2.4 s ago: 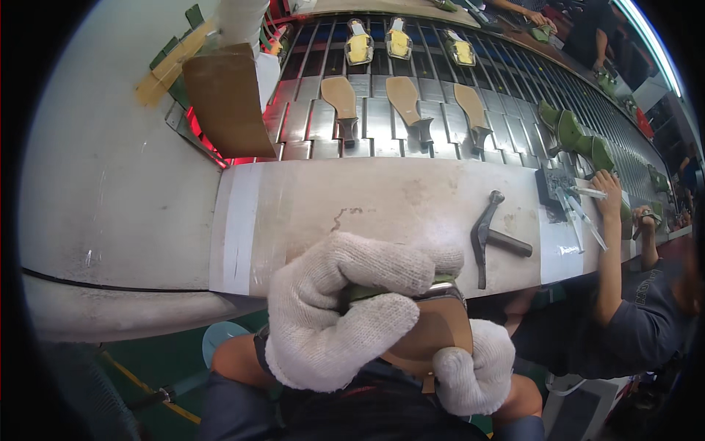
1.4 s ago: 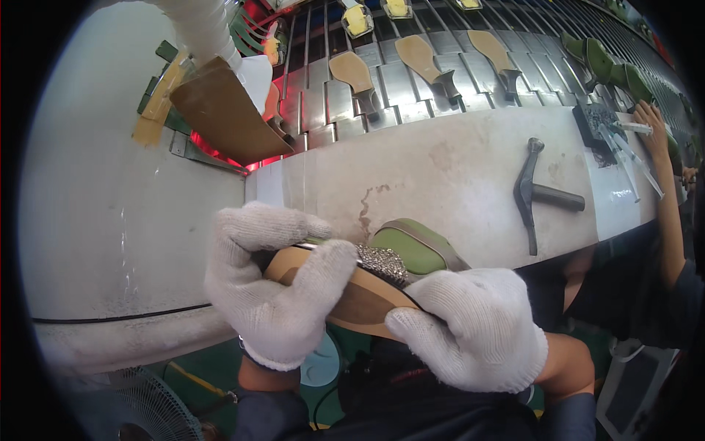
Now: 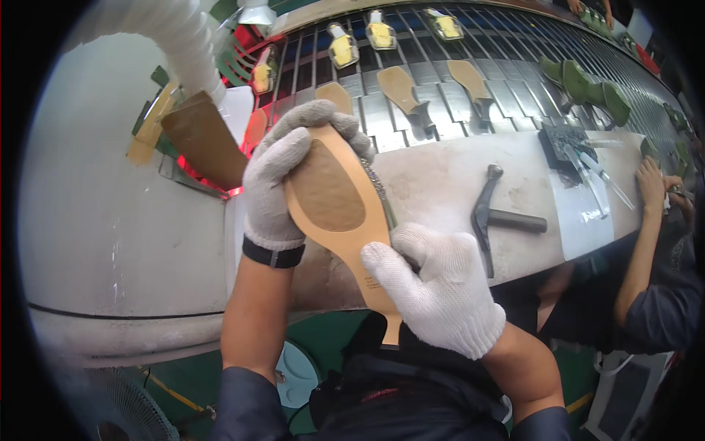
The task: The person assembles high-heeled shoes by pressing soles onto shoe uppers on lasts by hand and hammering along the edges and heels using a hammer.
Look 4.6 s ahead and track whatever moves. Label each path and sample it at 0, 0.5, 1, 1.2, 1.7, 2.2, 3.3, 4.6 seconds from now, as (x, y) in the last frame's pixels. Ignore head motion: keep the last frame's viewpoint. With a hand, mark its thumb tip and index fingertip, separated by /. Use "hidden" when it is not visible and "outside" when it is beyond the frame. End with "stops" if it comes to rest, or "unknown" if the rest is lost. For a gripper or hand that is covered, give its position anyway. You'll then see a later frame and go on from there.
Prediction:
green high-heeled shoe with tan sole: (344, 215) (459, 250) (378, 268) (393, 271) (363, 262) (359, 267) (387, 255) (398, 249)
left hand: (288, 134)/(320, 103) (305, 185)/(381, 185) (307, 171)/(356, 187) (353, 187)/(403, 205) (304, 197)/(390, 215) (303, 197)/(384, 217) (363, 152)/(398, 163) (383, 297)/(373, 239)
right hand: (367, 253)/(389, 261) (496, 212)/(490, 167) (416, 308)/(433, 273) (408, 279)/(409, 223) (390, 283)/(367, 249) (392, 288)/(362, 245) (388, 242)/(419, 238) (440, 260)/(429, 239)

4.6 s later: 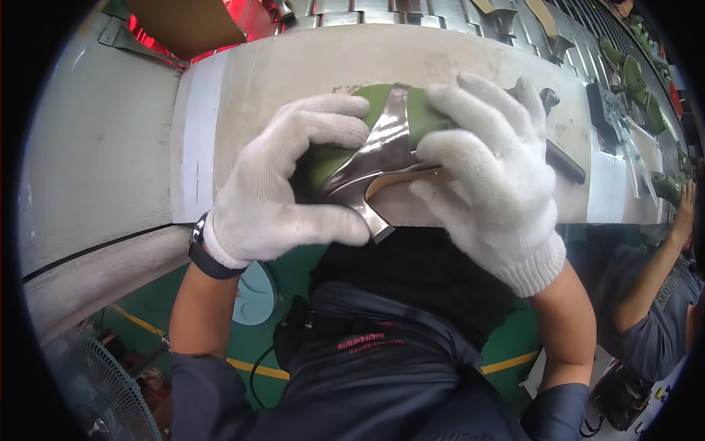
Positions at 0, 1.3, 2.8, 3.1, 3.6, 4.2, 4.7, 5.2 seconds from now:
green high-heeled shoe with tan sole: (388, 149) (427, 134) (456, 119) (464, 112) (464, 112) (466, 115) (400, 132) (400, 129)
cobbler's hammer: (556, 152) (556, 152) (558, 175) (573, 142) (575, 78) (498, 223) (460, 236) (415, 260)
left hand: (355, 214)/(355, 128) (380, 165)/(385, 75) (429, 165)/(480, 67) (431, 169)/(481, 72) (424, 164)/(477, 63) (441, 161)/(468, 67) (387, 130)/(407, 72) (389, 126)/(413, 76)
right hand: (442, 177)/(439, 142) (466, 162)/(487, 72) (512, 173)/(520, 140) (513, 160)/(525, 113) (540, 80)/(531, 63) (451, 201)/(459, 169) (415, 205)/(436, 158) (365, 246)/(361, 201)

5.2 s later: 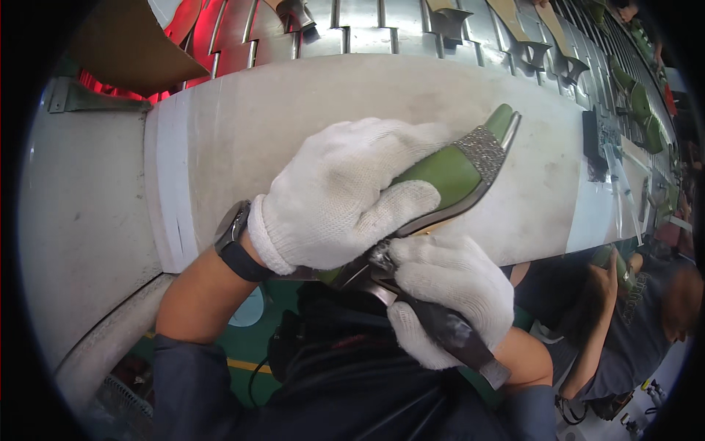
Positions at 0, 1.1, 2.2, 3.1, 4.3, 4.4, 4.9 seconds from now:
green high-heeled shoe with tan sole: (424, 193) (464, 236) (334, 212) (333, 208) (346, 218) (357, 218) (356, 217)
cobbler's hammer: (443, 325) (541, 202) (462, 311) (466, 384) (480, 225) (479, 207) (473, 167)
left hand: (415, 191)/(437, 133) (511, 287)/(623, 136) (369, 270)/(370, 266) (365, 282)/(372, 275) (392, 302)/(378, 306) (400, 314)/(389, 311) (398, 308)/(394, 305)
right hand: (391, 297)/(394, 270) (532, 171)/(512, 153) (441, 302)/(435, 277) (409, 373)/(402, 359) (421, 252)/(409, 200) (422, 244)/(407, 184) (398, 182)/(399, 153)

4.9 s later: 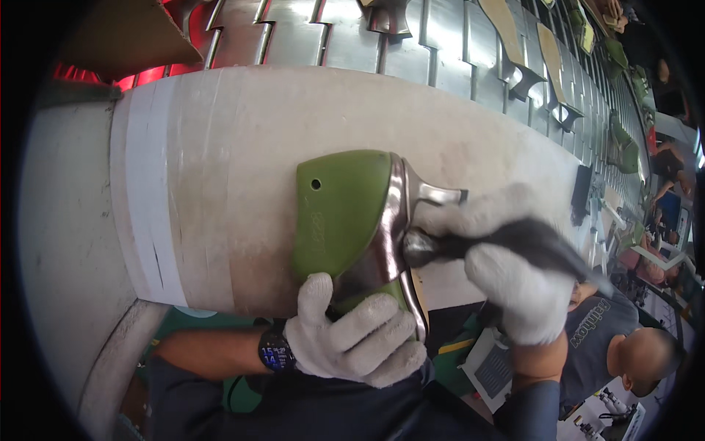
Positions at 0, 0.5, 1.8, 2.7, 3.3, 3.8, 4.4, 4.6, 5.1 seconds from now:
green high-heeled shoe with tan sole: (366, 240) (346, 233) (399, 284) (609, 108) stops
cobbler's hammer: (512, 243) (513, 331) (525, 236) stops
tan sole with heel: (555, 76) (555, 76) (555, 76) (564, 65) outside (641, 48) (439, 202) (482, 207) (429, 206)
green lasted upper with yellow underside: outside outside outside outside outside hidden (128, 156) (212, 165) (273, 135)
left hand: (407, 331)/(422, 340) (388, 302)/(389, 311) (114, 206)/(374, 112) (435, 245)/(460, 195) (428, 276)/(451, 209) (418, 232)/(439, 157) (142, 199)/(122, 117) (191, 191)/(222, 75) (227, 123)/(289, 46)
right hand: (463, 257)/(450, 213) (465, 344)/(453, 313) (533, 293)/(471, 237) (556, 89)/(561, 73) outside (598, 30)/(586, 45) (439, 175)/(404, 179) (468, 171)/(465, 162) (483, 229)/(433, 254)

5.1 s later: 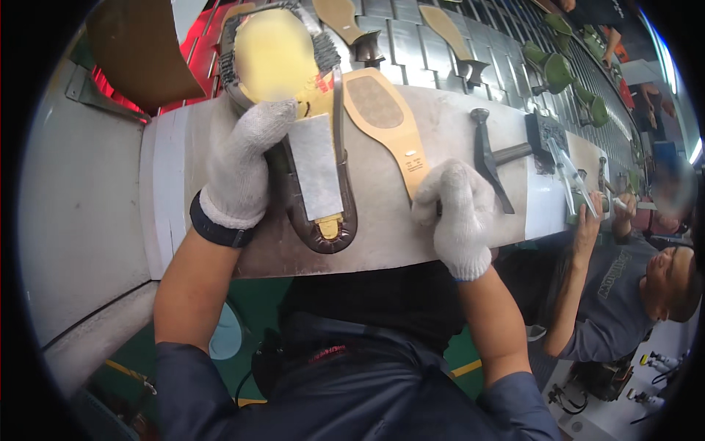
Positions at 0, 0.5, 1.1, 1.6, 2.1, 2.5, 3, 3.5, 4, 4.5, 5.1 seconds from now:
tan sole with heel: (397, 135) (406, 147) (437, 253) (438, 153) (460, 135) (491, 233) (460, 251) (450, 212) (422, 170) stops
green lasted upper with yellow underside: (295, 121) (292, 124) (385, 168) (366, 197) (366, 184) (326, 209) (289, 189) (264, 197) (245, 223) (244, 239) (240, 238)
left hand: (277, 95)/(301, 67) (263, 79)/(298, 70) (331, 111)/(355, 39) (335, 118)/(353, 18) (341, 94)/(354, 21) (309, 122)/(334, 20) (235, 140)/(277, 33) (183, 174)/(218, 60) (133, 201)/(191, 118) (104, 233)/(194, 159) (119, 206)/(204, 154)
right hand: (447, 157)/(421, 193) (441, 220)/(447, 203) (436, 266)/(418, 252) (440, 198)/(422, 154) (413, 201)/(424, 139) (509, 257)/(469, 224) (465, 280)/(431, 248) (457, 230)/(428, 217) (293, 289)/(287, 223) (264, 301)/(261, 231) (269, 294)/(260, 237)

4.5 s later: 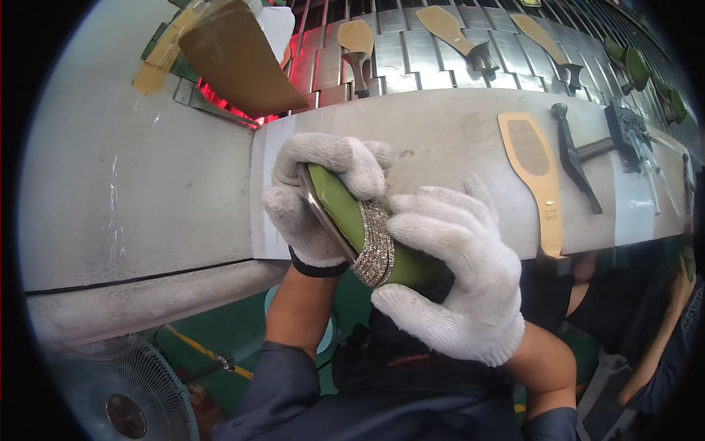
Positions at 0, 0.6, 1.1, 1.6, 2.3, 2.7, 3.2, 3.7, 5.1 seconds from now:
green lasted upper with yellow underside: (374, 234) (368, 231) (384, 211) (392, 209) (383, 221) (366, 217) (356, 222) (361, 221) (347, 220)
left hand: (238, 213)/(337, 156) (256, 192)/(341, 153) (295, 140)/(357, 133) (310, 124)/(365, 132) (293, 145)/(351, 141) (269, 165)/(331, 152) (291, 188)/(310, 166) (343, 244)/(324, 198) (342, 239)/(332, 198)
right hand: (391, 290)/(400, 222) (397, 284)/(399, 227) (418, 275)/(396, 240) (419, 273)/(408, 241) (412, 281)/(404, 258) (387, 290)/(368, 261) (389, 268)/(371, 231) (400, 273)/(387, 234) (396, 259)/(352, 216)

